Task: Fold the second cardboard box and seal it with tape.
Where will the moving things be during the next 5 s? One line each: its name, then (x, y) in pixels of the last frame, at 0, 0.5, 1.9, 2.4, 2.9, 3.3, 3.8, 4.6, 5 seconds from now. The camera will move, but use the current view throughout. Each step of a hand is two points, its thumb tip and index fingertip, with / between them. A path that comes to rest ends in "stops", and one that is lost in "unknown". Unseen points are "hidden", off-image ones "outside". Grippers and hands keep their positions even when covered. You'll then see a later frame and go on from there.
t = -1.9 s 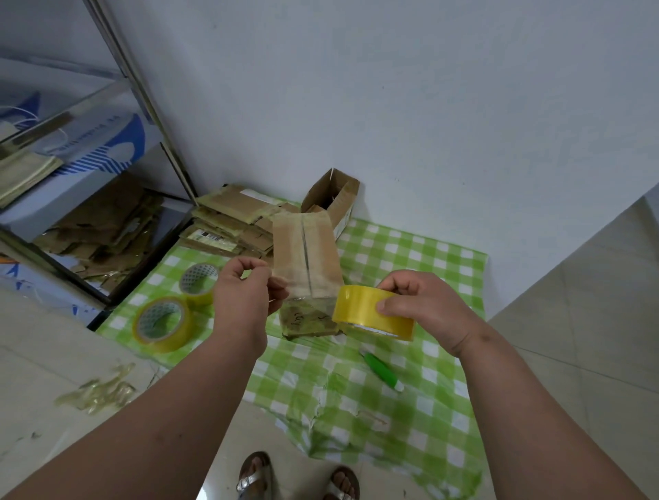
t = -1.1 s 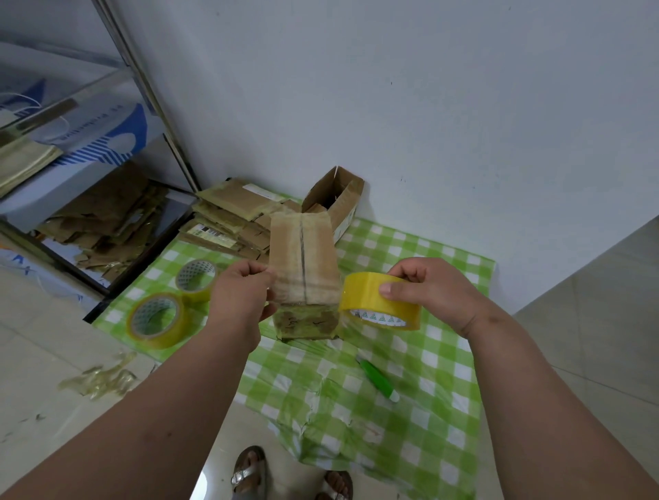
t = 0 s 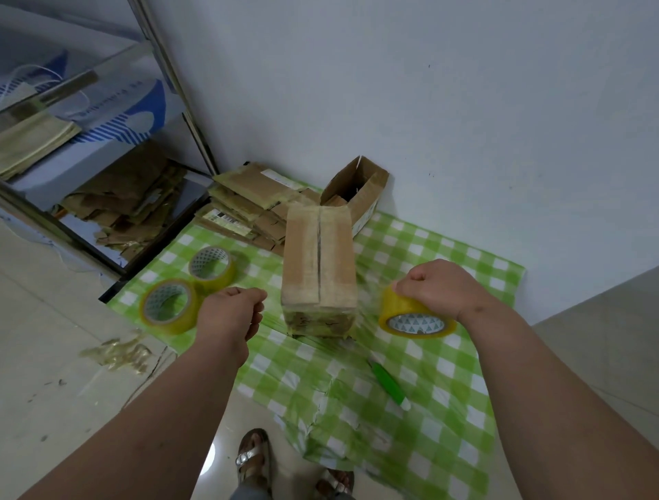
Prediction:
yellow tape roll: (416, 311) (385, 319) hidden (351, 333) (354, 327) (356, 327) (350, 331) (348, 343) (320, 368)
left hand: (264, 292)/(258, 297) (277, 298)/(272, 311) (299, 308)/(274, 316) (282, 311)/(277, 309) (277, 305)/(275, 316) (282, 283)/(271, 313) (279, 284)/(287, 288) (269, 283)/(268, 277) (277, 263)/(271, 257)
right hand: (391, 281)/(408, 295) (359, 296)/(383, 310) (329, 314)/(359, 327) (343, 314)/(359, 331) (349, 315)/(350, 328) (354, 293)/(359, 326) (350, 289)/(353, 311) (339, 324)/(335, 312) (315, 352)/(312, 329)

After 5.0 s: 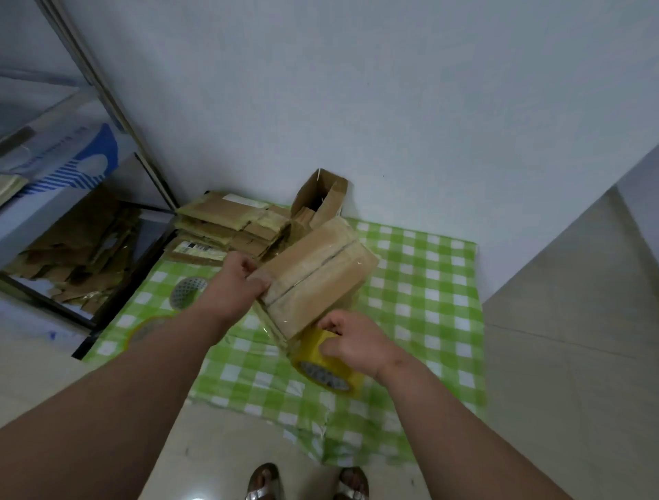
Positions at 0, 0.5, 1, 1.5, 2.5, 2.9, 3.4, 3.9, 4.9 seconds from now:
closed brown cardboard box: (313, 280) (308, 277) (301, 271) (301, 269) (303, 269) (304, 269) (304, 266) (305, 268) (315, 268)
yellow tape roll: (326, 362) (291, 355) (268, 342) (274, 352) (279, 343) (284, 340) (286, 336) (284, 344) (285, 342)
green utility knife: (387, 368) (387, 368) (387, 368) (387, 368) (376, 358) (359, 344) (311, 320) (284, 316) (285, 312)
left hand: (267, 275)/(260, 270) (282, 322)/(263, 265) (264, 297)/(257, 254) (264, 295)/(256, 262) (262, 320)/(245, 261) (266, 317)/(242, 262) (264, 315)/(240, 262) (267, 318)/(246, 271) (268, 316)/(256, 268)
right hand: (319, 348)/(311, 328) (293, 348)/(290, 323) (273, 341)/(273, 344) (279, 344)/(279, 353) (386, 366)/(386, 359) (356, 351)/(359, 342) (306, 328)/(308, 318) (280, 318)/(281, 311) (284, 314)/(286, 310)

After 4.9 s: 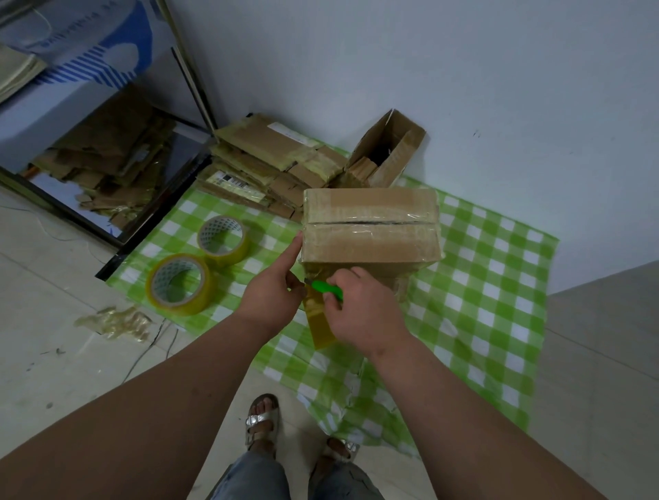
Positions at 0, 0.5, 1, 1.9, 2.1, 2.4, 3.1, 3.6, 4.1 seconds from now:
closed brown cardboard box: (370, 239) (371, 238) (373, 238) (373, 239) (373, 239) (374, 237) (372, 222) (374, 229) (374, 229)
green utility knife: (328, 290) (331, 289) (331, 284) (349, 349) stops
left hand: (305, 285)/(300, 227) (306, 285)/(303, 225) (301, 283)/(305, 225) (307, 289)/(309, 277) (307, 292)/(319, 281) (303, 295)/(306, 282) (300, 284)/(308, 252) (306, 280)/(306, 285) (302, 275)/(304, 280)
right hand: (326, 290)/(328, 285) (328, 291)/(331, 286) (328, 283)/(334, 281) (344, 303)/(345, 290) (330, 290)/(327, 278) (330, 289)/(320, 271) (327, 276)/(323, 247) (319, 308)/(326, 316) (328, 317)/(340, 323)

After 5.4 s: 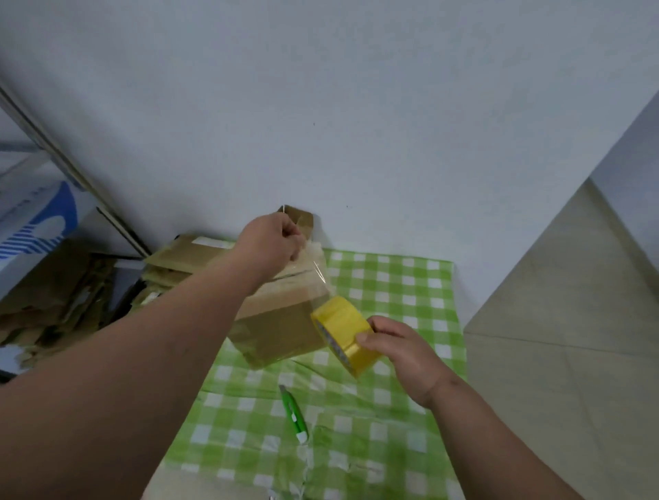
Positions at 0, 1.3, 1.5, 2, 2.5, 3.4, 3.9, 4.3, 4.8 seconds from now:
yellow tape roll: (346, 336) (338, 342) (337, 342) (337, 339) (337, 341) (341, 349) (342, 371) (342, 368) (338, 360)
left hand: (296, 237)/(299, 244) (303, 232)/(302, 237) (306, 243)/(305, 245) (312, 247)/(312, 252) (336, 289)/(319, 247) (317, 308)/(322, 269) (315, 310)/(317, 284) (323, 311)/(314, 289) (328, 317)/(309, 296)
right hand: (355, 337)/(357, 345) (341, 325)/(343, 338) (342, 326)/(346, 340) (339, 326)/(340, 338) (339, 324)/(339, 336) (346, 346)/(344, 358) (349, 341)/(357, 368) (347, 356)/(347, 369) (341, 356)/(335, 348)

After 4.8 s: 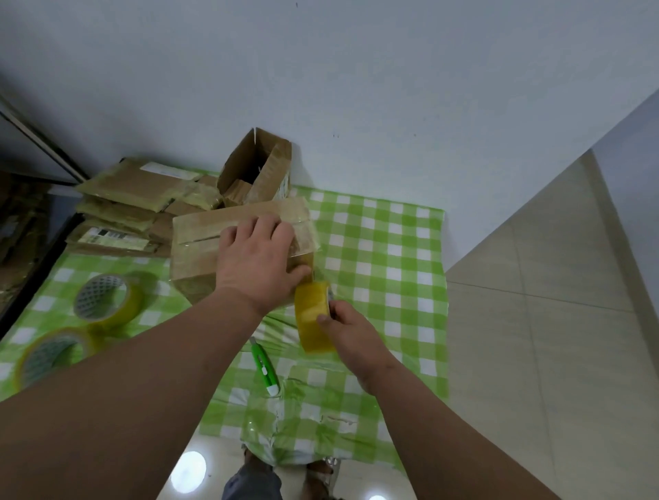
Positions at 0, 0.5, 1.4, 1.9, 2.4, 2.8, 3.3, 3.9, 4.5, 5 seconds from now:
closed brown cardboard box: (244, 248) (242, 250) (245, 261) (245, 261) (237, 258) (244, 247) (230, 242) (243, 248) (244, 255) (244, 258)
yellow tape roll: (316, 316) (314, 317) (314, 315) (318, 327) (310, 333) (304, 325) (298, 305) (301, 307) (312, 311) (312, 314)
green utility knife: (265, 367) (265, 367) (272, 343) (277, 327) (289, 292) (301, 279) (310, 288) (317, 300) (347, 283) (324, 281)
left hand: (307, 269)/(284, 243) (269, 274)/(270, 248) (264, 367)/(252, 341) (284, 342)/(270, 352) (290, 306)/(280, 303) (301, 288)/(286, 293) (294, 284)/(268, 302) (303, 292)/(290, 305) (309, 313)/(290, 302) (309, 316)/(295, 283)
right hand: (319, 313)/(312, 302) (316, 313)/(309, 314) (321, 317)/(317, 311) (329, 324)/(325, 318) (302, 307)/(294, 300) (296, 280)/(294, 278) (313, 281)/(305, 280) (318, 294)/(310, 296) (343, 278)/(350, 283) (317, 283)/(321, 281)

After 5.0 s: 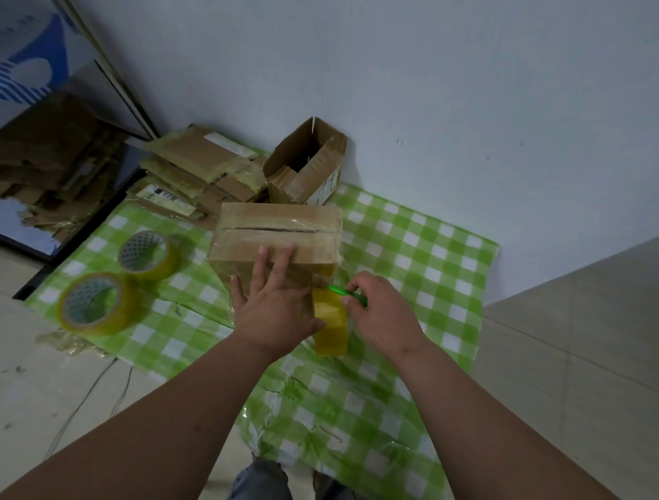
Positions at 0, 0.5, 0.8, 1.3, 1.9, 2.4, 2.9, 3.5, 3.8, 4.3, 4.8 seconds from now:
green utility knife: (349, 295) (338, 284) (338, 281) (340, 281) (383, 295) hidden hidden (387, 336) hidden hidden hidden
left hand: (326, 324)/(321, 286) (327, 325)/(321, 290) (328, 323)/(323, 289) (327, 323)/(322, 289) (327, 326)/(326, 292) (325, 329)/(325, 291) (321, 331)/(325, 293) (321, 327)/(318, 293) (316, 318)/(311, 275) (320, 301)/(323, 289) (318, 300)/(314, 304)
right hand: (342, 293)/(346, 292) (335, 286)/(342, 289) (334, 282)/(343, 288) (338, 282)/(344, 286) (378, 296)/(381, 297) (328, 284)/(330, 288) (324, 290)/(325, 293) (325, 297)/(322, 303) (326, 292)/(327, 301) (321, 298)/(321, 294) (323, 311)/(324, 296)

